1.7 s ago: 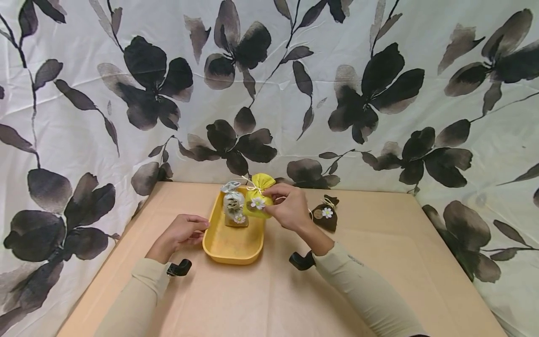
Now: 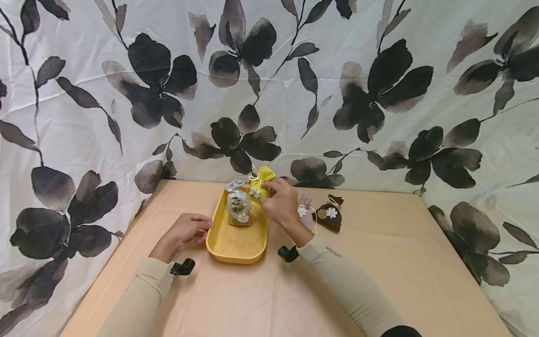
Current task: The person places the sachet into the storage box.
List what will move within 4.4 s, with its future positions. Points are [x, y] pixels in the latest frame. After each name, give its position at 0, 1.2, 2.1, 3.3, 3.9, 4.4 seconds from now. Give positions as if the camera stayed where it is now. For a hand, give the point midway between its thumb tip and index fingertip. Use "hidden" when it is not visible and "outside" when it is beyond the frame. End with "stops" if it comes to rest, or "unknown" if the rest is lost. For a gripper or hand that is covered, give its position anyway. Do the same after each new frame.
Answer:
yellow sachet: [259, 188] [259, 192] [259, 192] [264, 201] stops
right hand: [268, 191] [266, 195] [265, 197] [310, 213] [311, 214] [311, 209]

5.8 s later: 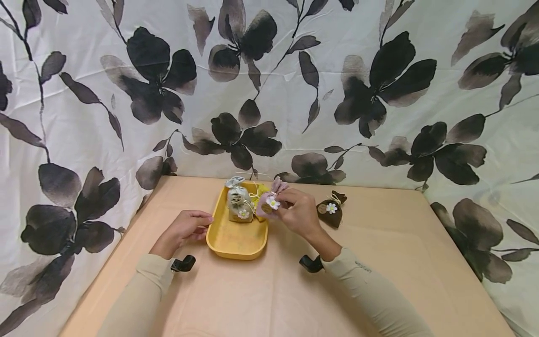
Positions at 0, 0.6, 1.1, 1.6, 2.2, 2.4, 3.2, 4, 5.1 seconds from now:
pink sachet: [270, 203] [253, 206] [241, 207] [236, 206] [231, 205] [230, 206] [228, 209] [226, 214] [224, 221]
right hand: [283, 203] [267, 207] [256, 208] [248, 207] [243, 206] [241, 207] [239, 211] [238, 216] [235, 222]

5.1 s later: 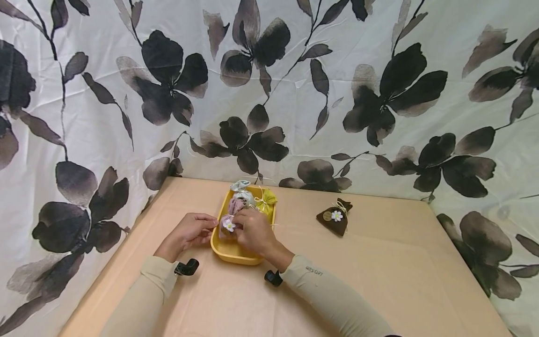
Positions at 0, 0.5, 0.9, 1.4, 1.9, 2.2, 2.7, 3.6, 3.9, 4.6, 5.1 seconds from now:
dark brown sachet: [334, 219] [334, 219] [334, 219] [334, 219] [334, 219] [348, 219] [349, 217] [347, 214] [349, 216] [347, 217] [342, 222]
right hand: [241, 226] [249, 222] [285, 211] [323, 209] [347, 215] [347, 217] [347, 219] [345, 217] [342, 217] [332, 215] [323, 214]

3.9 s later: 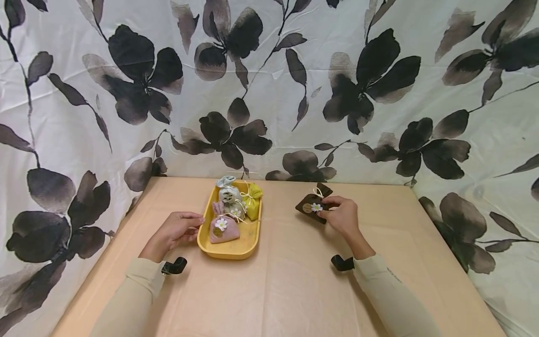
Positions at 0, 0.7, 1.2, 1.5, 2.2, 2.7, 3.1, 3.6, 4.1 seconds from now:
dark brown sachet: [313, 206] [301, 207] [288, 211] [277, 213] [263, 217] [250, 218] [244, 217] [238, 215] [236, 215]
right hand: [327, 208] [316, 206] [306, 205] [299, 206] [284, 209] [276, 208] [270, 207] [266, 208] [261, 212]

